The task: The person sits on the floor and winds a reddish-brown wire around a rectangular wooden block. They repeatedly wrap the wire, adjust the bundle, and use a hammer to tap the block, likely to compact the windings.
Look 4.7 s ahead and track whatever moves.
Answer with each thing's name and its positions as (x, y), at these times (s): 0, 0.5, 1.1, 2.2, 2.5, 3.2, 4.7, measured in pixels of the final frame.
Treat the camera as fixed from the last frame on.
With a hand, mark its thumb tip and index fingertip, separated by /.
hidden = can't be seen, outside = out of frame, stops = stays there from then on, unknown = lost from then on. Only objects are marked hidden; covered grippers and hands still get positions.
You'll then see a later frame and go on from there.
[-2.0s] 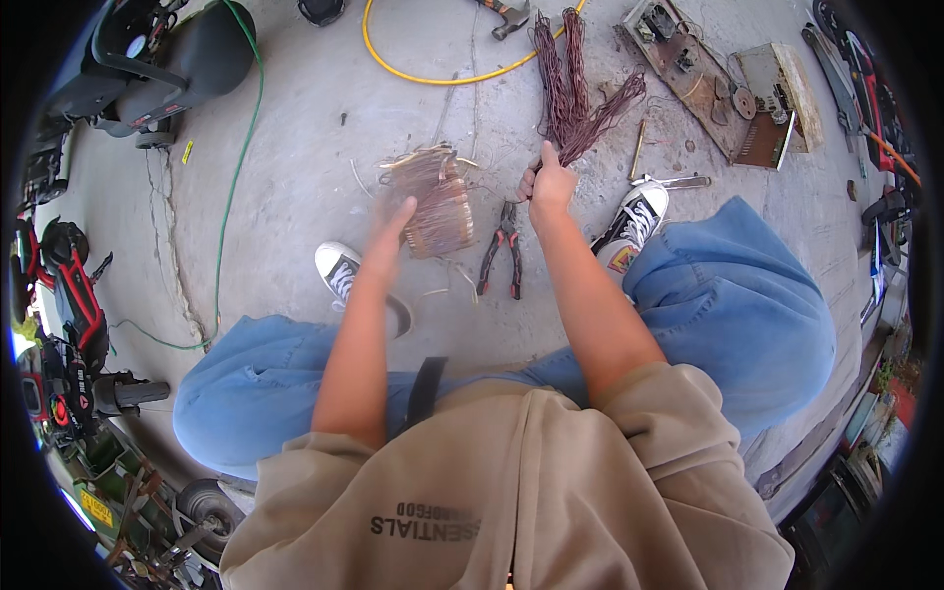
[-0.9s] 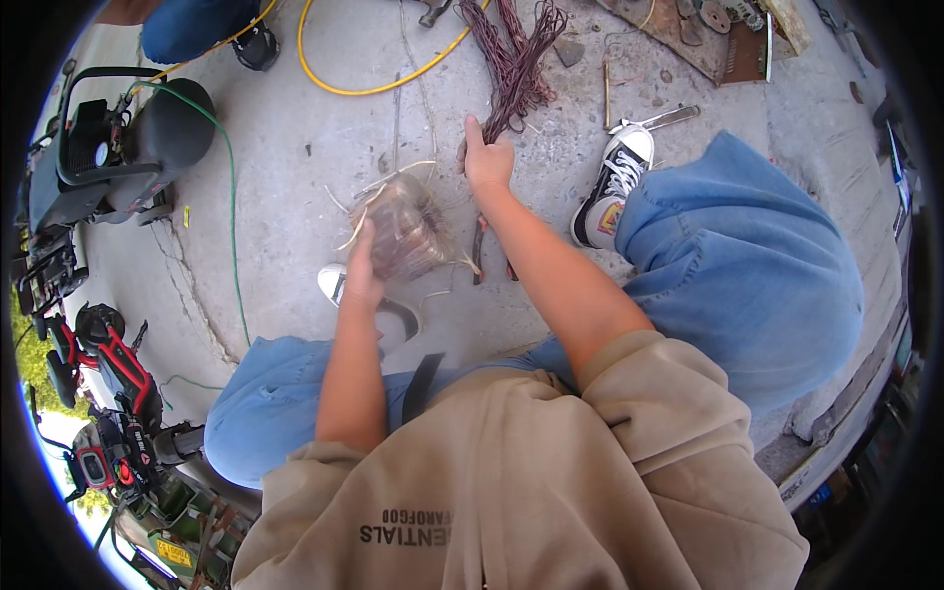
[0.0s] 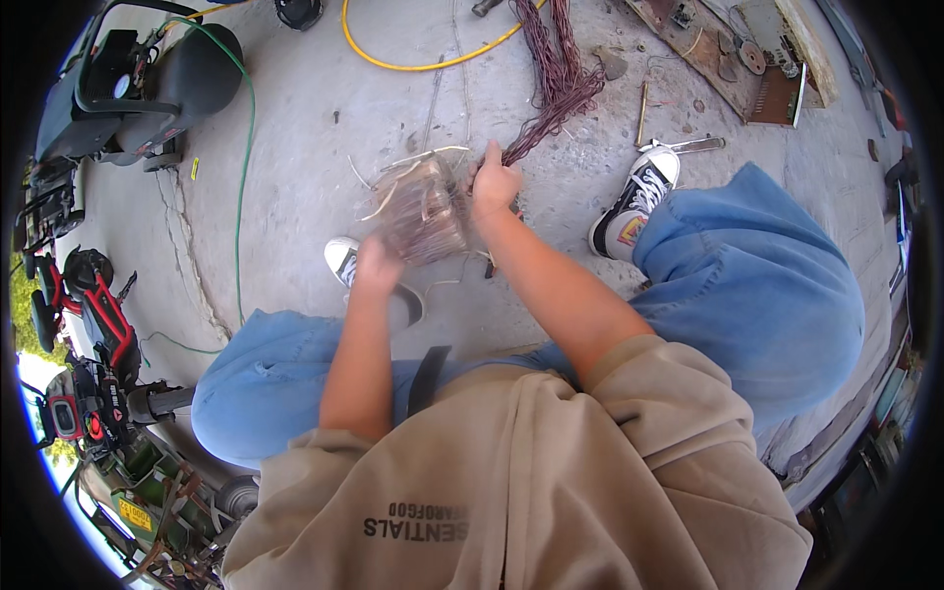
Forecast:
wire-wound transformer core: (422, 211) (425, 212) (428, 210) (459, 180) (447, 175) (441, 165) (441, 166)
bundle of reddish-brown wire: (543, 125) (538, 85) (531, 97) (545, 121) stops
left hand: (386, 220)/(400, 210) (397, 222)/(408, 211) (411, 255)/(408, 241) (428, 209)/(435, 189) (420, 185)/(430, 173) (420, 183)/(414, 165) (401, 169)/(395, 160)
right hand: (496, 141)/(488, 163) (495, 107)/(486, 133) (494, 110)/(487, 134) (452, 156)/(449, 148) (460, 162)/(443, 160) (419, 140)/(408, 141) (427, 139)/(429, 132)

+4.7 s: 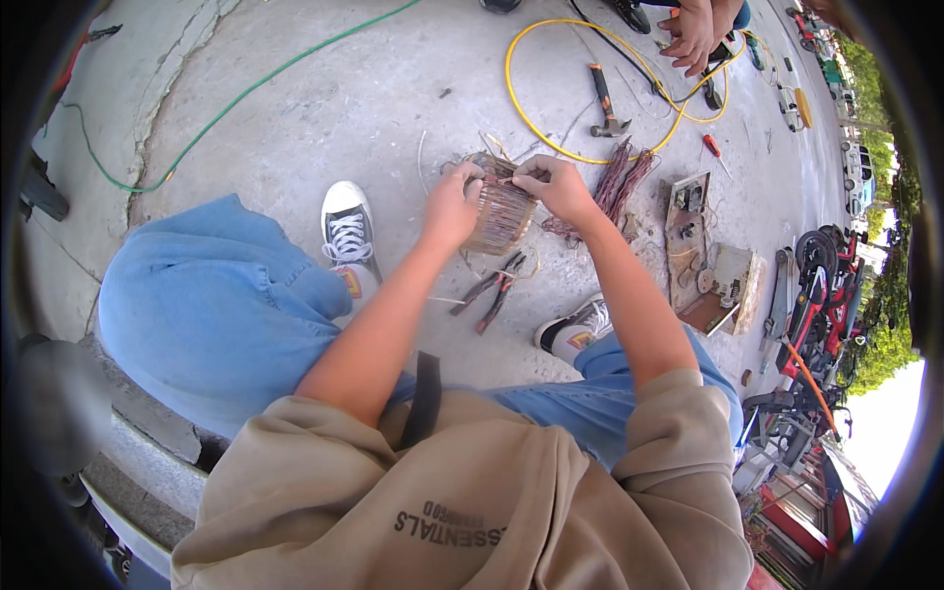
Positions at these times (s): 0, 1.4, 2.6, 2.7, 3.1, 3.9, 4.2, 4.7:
wire-wound transformer core: (499, 206) (493, 205) (478, 215) (479, 215) (473, 219) (467, 228) stops
left hand: (478, 185)/(477, 174) (477, 181)/(465, 189) (468, 204)/(446, 227) (466, 207)/(445, 230) (454, 213)/(428, 235) (380, 243)/(383, 230) (395, 214)/(393, 205) (383, 220)/(378, 210)
right hand: (515, 183)/(517, 179) (508, 184)/(514, 182) (485, 221)/(493, 217) (484, 222)/(491, 218) (466, 241)/(475, 239) (510, 263)/(509, 268) (498, 245)/(498, 235) (495, 242)/(501, 235)

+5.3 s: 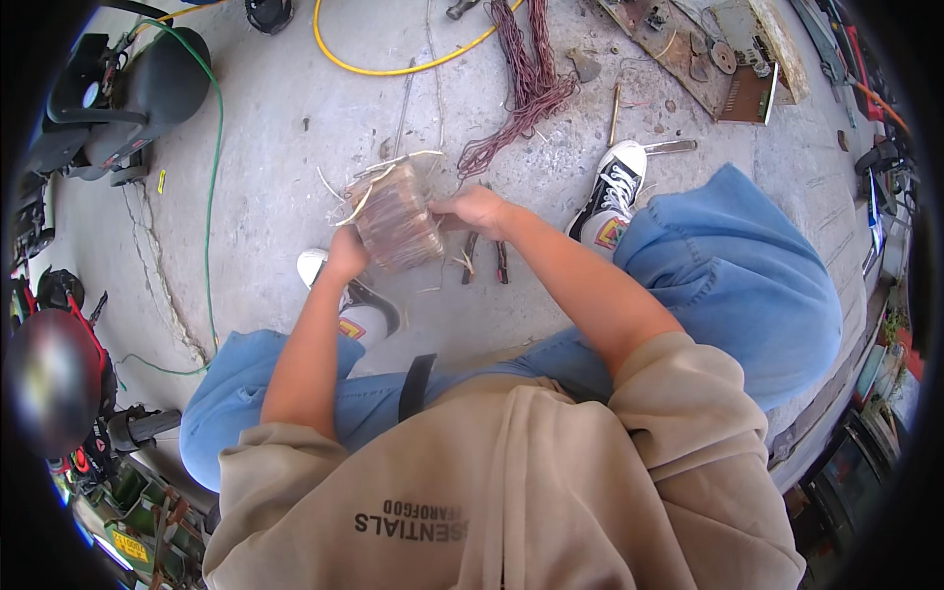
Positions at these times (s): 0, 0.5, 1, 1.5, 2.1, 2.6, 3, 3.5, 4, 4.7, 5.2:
wire-wound transformer core: (397, 217) (397, 217) (400, 220) (400, 220) (400, 220) (400, 220) (400, 220) (400, 220) (400, 220) (408, 214) (423, 200)
left hand: (382, 243)/(370, 232) (386, 241)/(385, 224) (377, 255)/(387, 253) (364, 235)/(369, 235) (382, 218)/(392, 213) (375, 227)/(387, 212) (386, 251)/(394, 248) (379, 247)/(382, 257) (379, 242)/(381, 244) (398, 238)/(407, 246) (406, 244)/(410, 245)
right hand: (428, 205)/(428, 215) (432, 213)/(432, 217) (444, 221)/(448, 222) (460, 219)/(448, 217) (476, 203)/(466, 206) (512, 231)/(517, 224) (447, 363)/(440, 359) (399, 404)/(363, 392) (456, 229)/(448, 217) (402, 242)/(385, 225) (392, 301)/(399, 294)

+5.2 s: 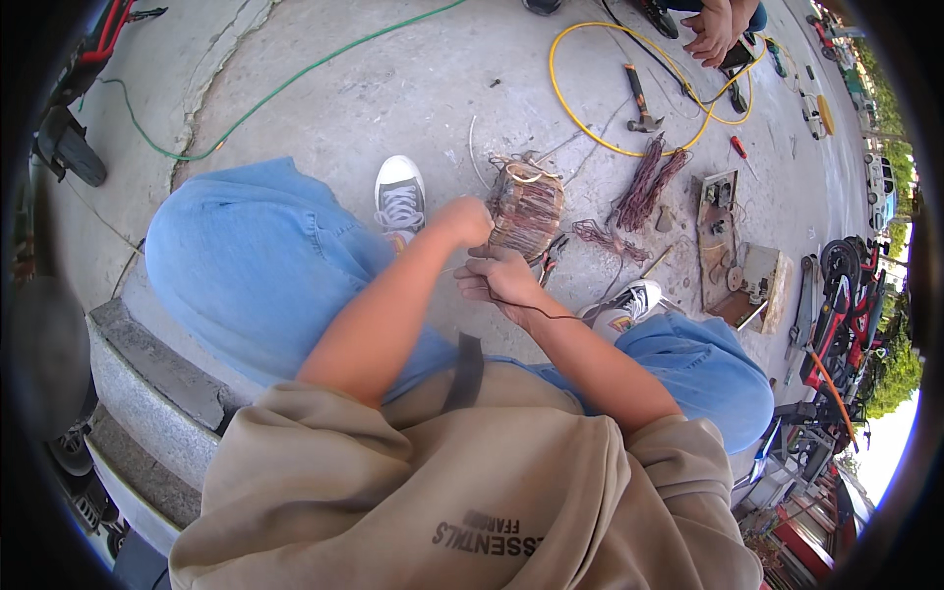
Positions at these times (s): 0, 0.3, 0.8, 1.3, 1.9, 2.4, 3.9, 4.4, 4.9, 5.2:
wire-wound transformer core: (525, 209) (527, 205) (528, 201) (528, 203) (529, 199) (530, 190) (521, 204) stops
left hand: (485, 226)/(481, 231) (485, 213)/(491, 214) (486, 214)/(497, 209) (492, 226)/(496, 212) (492, 216)/(495, 207) (492, 198)/(490, 192) (507, 233)/(484, 195) (435, 218)/(453, 195) (458, 215)/(448, 212) (444, 210)/(435, 213)
right hand: (468, 254)/(464, 256) (508, 251)/(509, 241) (518, 246)/(519, 236) (511, 243)/(521, 238) (511, 219)/(520, 223) (504, 206)/(515, 209) (580, 215)/(554, 214) (581, 218)/(578, 222) (564, 221)/(572, 227) (580, 236)/(577, 239)

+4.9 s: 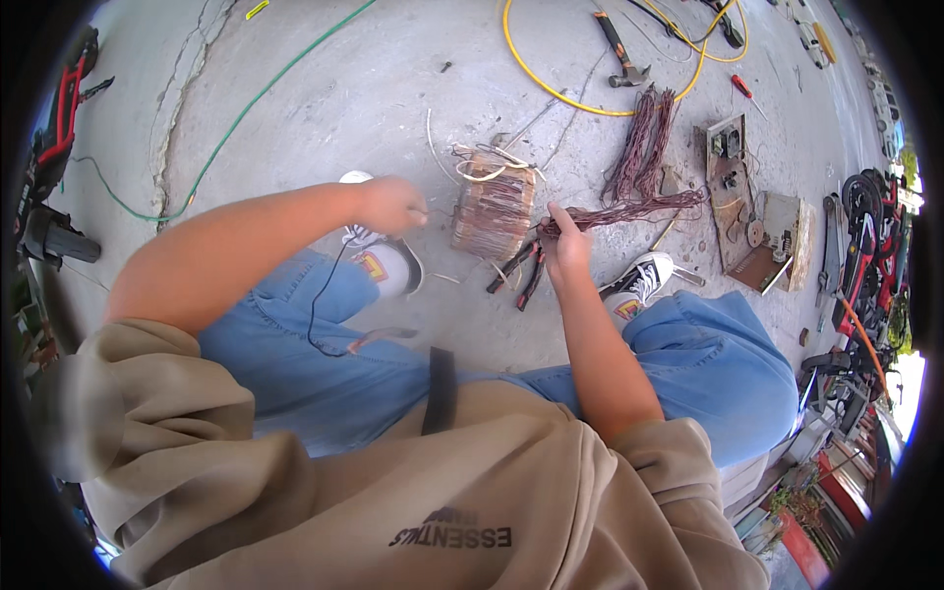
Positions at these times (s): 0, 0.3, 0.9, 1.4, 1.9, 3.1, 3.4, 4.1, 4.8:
bundle of reddish-brown wire: (617, 214) (619, 234) (598, 236) (592, 219) (577, 227) (566, 260) (557, 234) (452, 208) (355, 168)
left hand: (426, 226)/(419, 223) (408, 225)/(403, 228) (442, 219)/(436, 234) (461, 218)/(454, 224) (462, 214)/(458, 226) (452, 229)/(461, 224) (454, 224)/(464, 214) (434, 227)/(437, 209) (358, 198)/(360, 207)
right hand: (551, 207)/(562, 212) (571, 221)/(569, 223) (544, 215)/(536, 215) (563, 206)/(548, 209) (538, 211)/(534, 212) (542, 242)/(543, 241) (523, 221)/(511, 221) (512, 229)/(509, 225) (504, 173)/(496, 162)

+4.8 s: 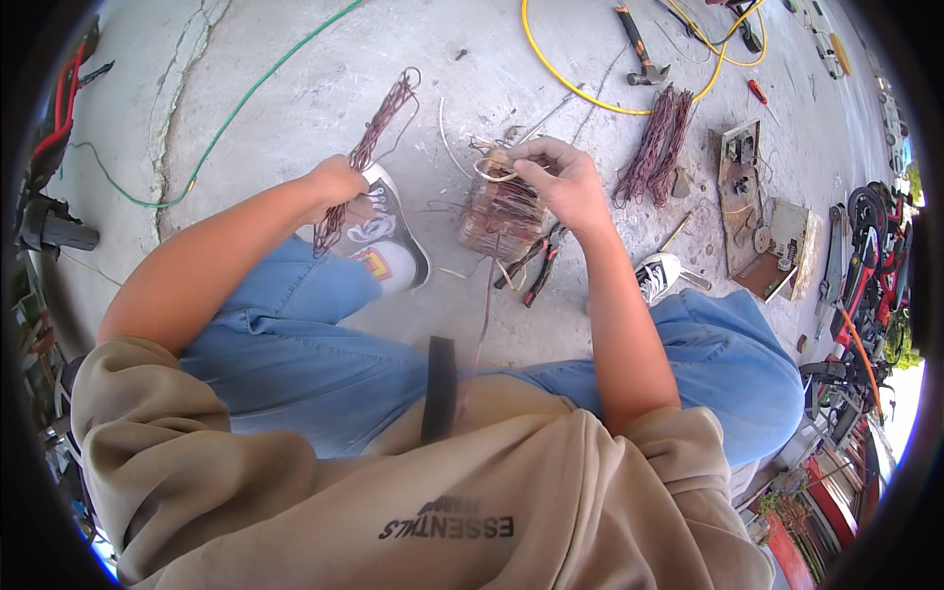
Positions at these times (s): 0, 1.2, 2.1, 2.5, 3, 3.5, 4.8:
bundle of reddish-brown wire: (364, 155) (390, 119) (430, 142) (432, 158) (578, 247) (581, 284) (541, 201)
left hand: (366, 187)/(367, 196) (430, 125)/(423, 130) (450, 159)/(453, 181) (451, 183)/(445, 198) (546, 318)/(524, 249) (548, 333)/(540, 311) (565, 311)/(553, 305)
right hand: (520, 168)/(512, 156) (605, 173)/(576, 207) (495, 259)/(460, 214) (490, 283)/(491, 251) (758, 125)/(748, 166) (715, 121)/(684, 160) (828, 145)/(829, 116)

